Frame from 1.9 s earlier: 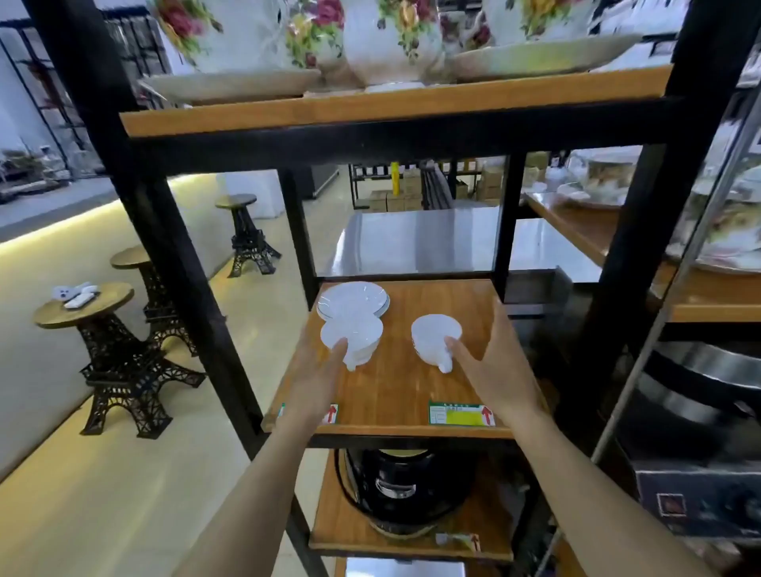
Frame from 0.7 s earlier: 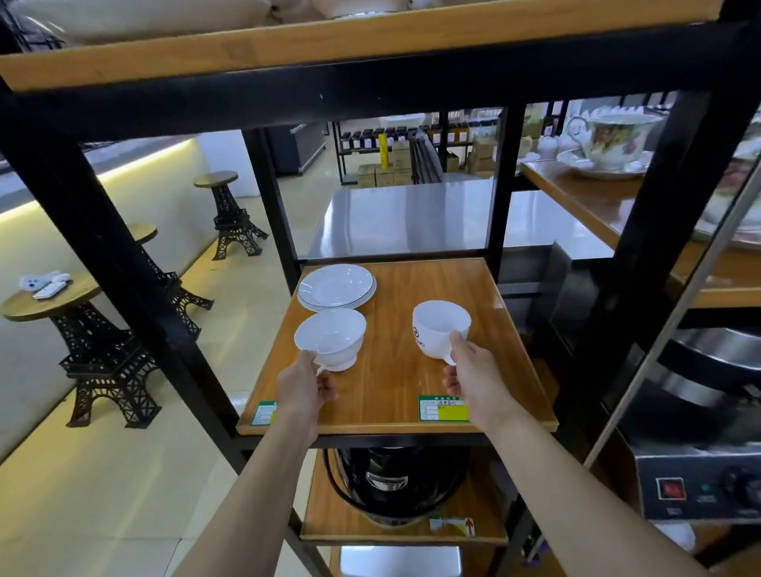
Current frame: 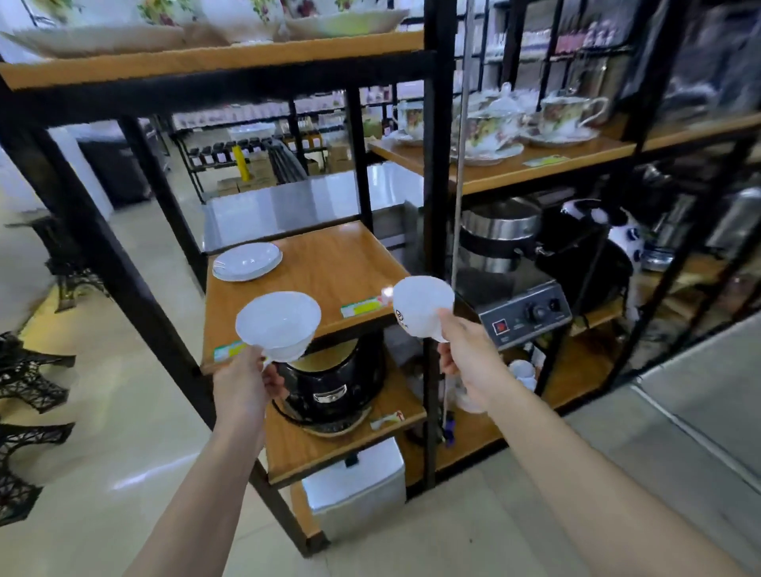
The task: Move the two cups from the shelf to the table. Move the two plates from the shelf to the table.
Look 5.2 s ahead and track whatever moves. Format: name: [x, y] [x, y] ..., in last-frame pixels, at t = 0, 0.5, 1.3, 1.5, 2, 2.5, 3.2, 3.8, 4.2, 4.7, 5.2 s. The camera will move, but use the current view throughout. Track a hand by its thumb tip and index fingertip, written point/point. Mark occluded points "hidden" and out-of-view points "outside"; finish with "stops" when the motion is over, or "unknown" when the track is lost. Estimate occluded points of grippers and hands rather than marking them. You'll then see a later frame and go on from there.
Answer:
wide white teacup: [278, 325] [607, 350] outside outside outside outside outside stops
small white cup with dark print: [423, 306] outside hidden hidden hidden hidden outside stops
left hand: [261, 346]/[271, 351] [568, 371]/[589, 392] outside outside outside outside outside outside [675, 400]/[603, 346] [365, 302]/[330, 282] [257, 257]/[231, 253]
right hand: [440, 309]/[430, 321] outside unknown

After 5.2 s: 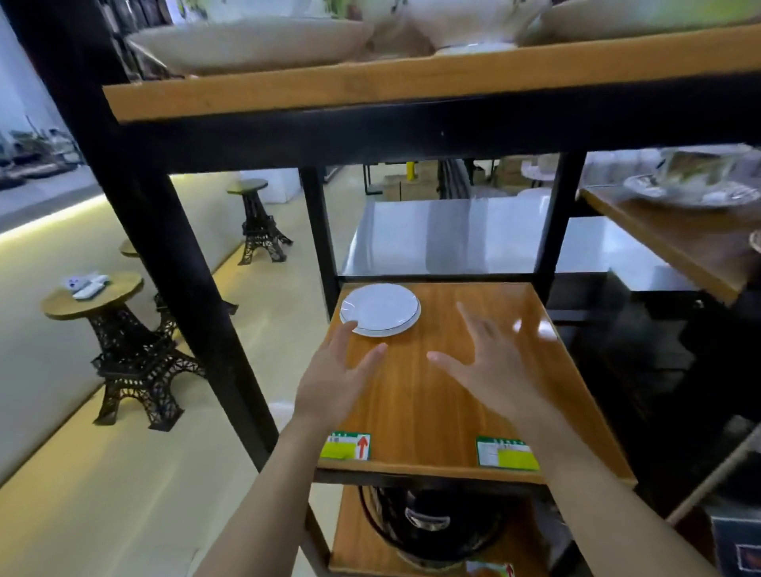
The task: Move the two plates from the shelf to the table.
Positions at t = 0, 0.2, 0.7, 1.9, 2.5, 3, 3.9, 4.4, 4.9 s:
white saucer with dark rim: [379, 306] [379, 306] [380, 304] [405, 333] [469, 456] outside hidden hidden hidden
plain white saucer: [382, 313] [382, 313] [381, 311] [405, 343] [467, 472] outside hidden hidden hidden
left hand: [384, 339]/[357, 315] [373, 314]/[350, 300] [323, 289]/[331, 312] [379, 333]/[363, 324] [427, 445]/[408, 427] outside unknown
right hand: [428, 349]/[461, 295] [415, 324]/[448, 285] [405, 282]/[421, 297] [424, 324]/[441, 316] [512, 462]/[544, 453] unknown

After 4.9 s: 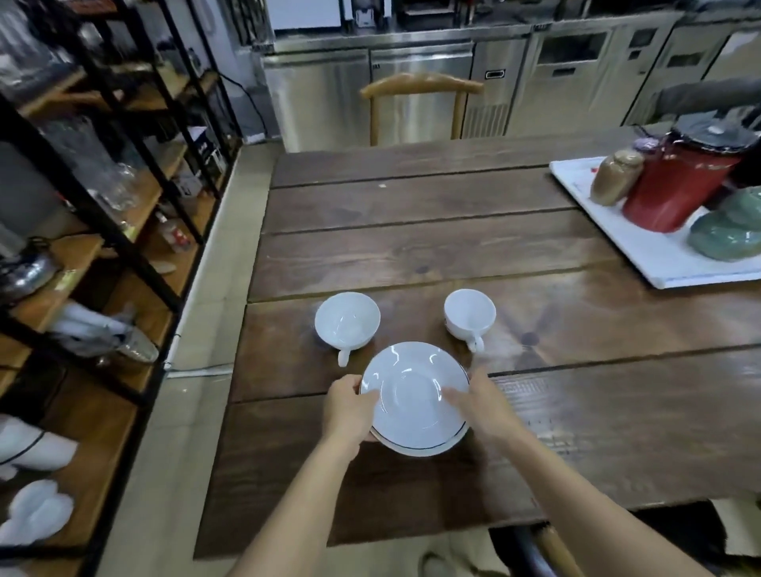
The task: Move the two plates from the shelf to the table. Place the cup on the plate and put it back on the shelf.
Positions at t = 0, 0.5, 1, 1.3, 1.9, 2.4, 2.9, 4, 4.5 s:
small white cup with dark print: [470, 315] [470, 315] [470, 315] [470, 315] [470, 315] [470, 315] [470, 315] [546, 311] [559, 365]
white saucer with dark rim: [415, 395] [411, 400] [411, 399] [413, 390] [542, 366] [554, 377] stops
left hand: [373, 390]/[379, 383] [375, 397]/[376, 396] [369, 390]/[357, 411] [369, 385]/[358, 410] [495, 352]/[491, 375] [512, 367]/[506, 384] [457, 307]/[454, 318] [557, 338]/[529, 303] [565, 396]/[541, 350]
right hand: [443, 385]/[459, 380] [438, 391]/[453, 389] [445, 389]/[462, 390] [450, 380]/[470, 393] [583, 364]/[587, 381] [590, 375]/[607, 392] [557, 323]/[564, 334] [575, 336]/[557, 297] [600, 387]/[576, 353]

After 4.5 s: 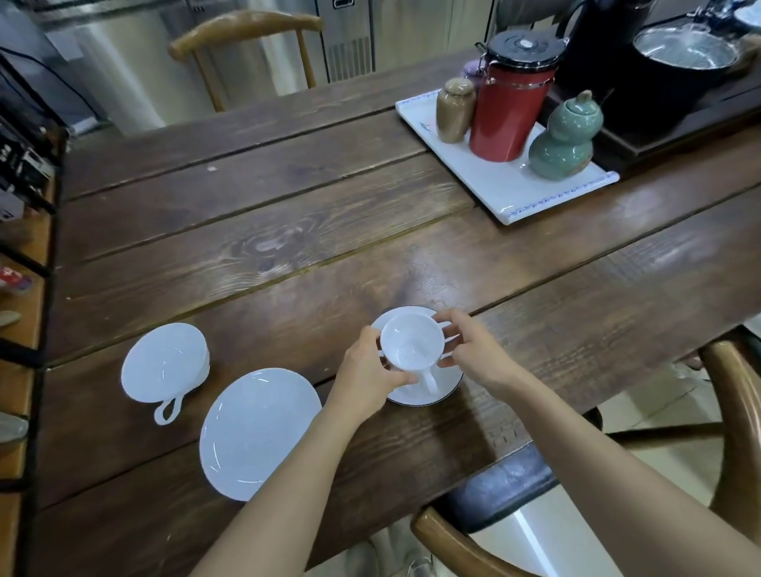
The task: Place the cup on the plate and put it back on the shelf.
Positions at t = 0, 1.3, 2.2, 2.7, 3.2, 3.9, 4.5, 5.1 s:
wide white teacup: [165, 363] [164, 364] [248, 415] [256, 414] [255, 419] [237, 449] outside hidden
plain white saucer: [260, 432] [260, 432] [260, 432] [260, 432] [262, 437] [250, 472] outside hidden
left hand: [420, 375]/[391, 333] [102, 356]/[139, 353] [200, 391]/[210, 407] [213, 412]/[196, 418] [216, 419]/[223, 426] [184, 466]/[181, 468] outside unknown
right hand: [455, 353]/[427, 324] [166, 333]/[183, 346] [261, 370]/[256, 386] [291, 373]/[291, 408] [280, 384]/[278, 404] [258, 413]/[270, 403] outside unknown

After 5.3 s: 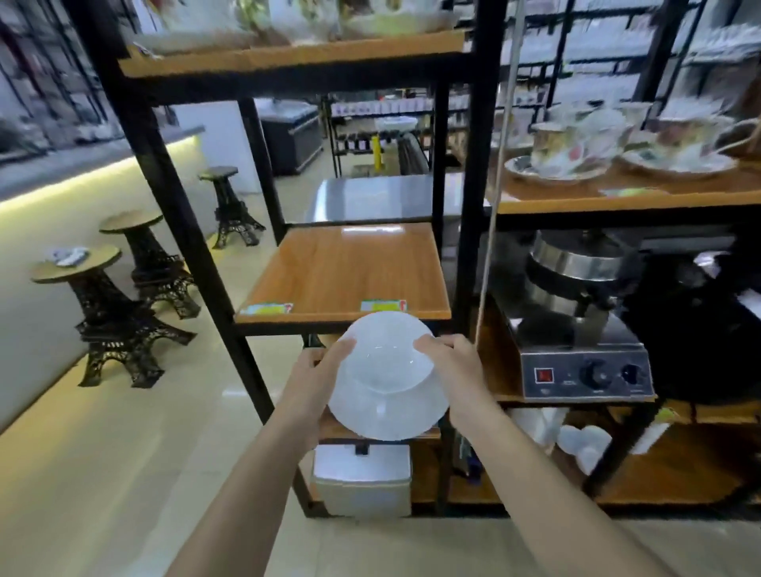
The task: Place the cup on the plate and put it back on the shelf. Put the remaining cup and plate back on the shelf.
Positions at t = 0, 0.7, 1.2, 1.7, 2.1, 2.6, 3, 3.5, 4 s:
wide white teacup: [388, 353] [312, 240] [303, 241] stops
plain white saucer: [388, 383] [314, 257] [307, 255] stops
left hand: [350, 335]/[344, 350] [293, 235]/[290, 246] [288, 236]/[281, 249] [285, 228]/[266, 238] [284, 241]/[264, 230] [341, 311]/[331, 271] [617, 485]/[608, 392] unknown
right hand: [416, 338]/[424, 347] [329, 237]/[332, 242] [317, 234]/[325, 243] [316, 222]/[341, 217] [322, 244]/[343, 213] [355, 322]/[394, 265] [666, 555]/outside unknown

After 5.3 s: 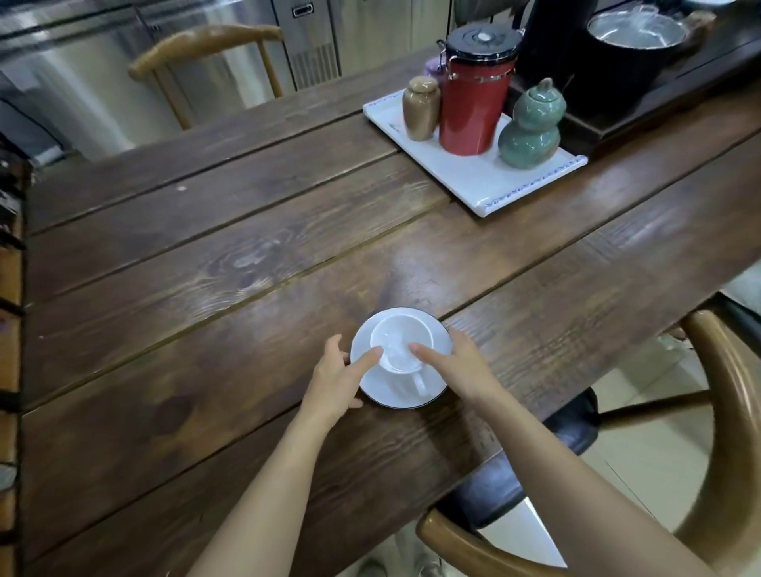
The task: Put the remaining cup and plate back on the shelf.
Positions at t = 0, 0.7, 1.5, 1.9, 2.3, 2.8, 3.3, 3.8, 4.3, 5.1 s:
small white cup with dark print: [401, 345] [328, 381] hidden hidden hidden hidden hidden hidden hidden hidden
white saucer with dark rim: [402, 360] [334, 403] hidden hidden hidden hidden hidden hidden hidden hidden
left hand: [379, 344]/[345, 331] [305, 394]/[282, 393] unknown
right hand: [408, 344]/[409, 337] [341, 374]/[371, 343] unknown

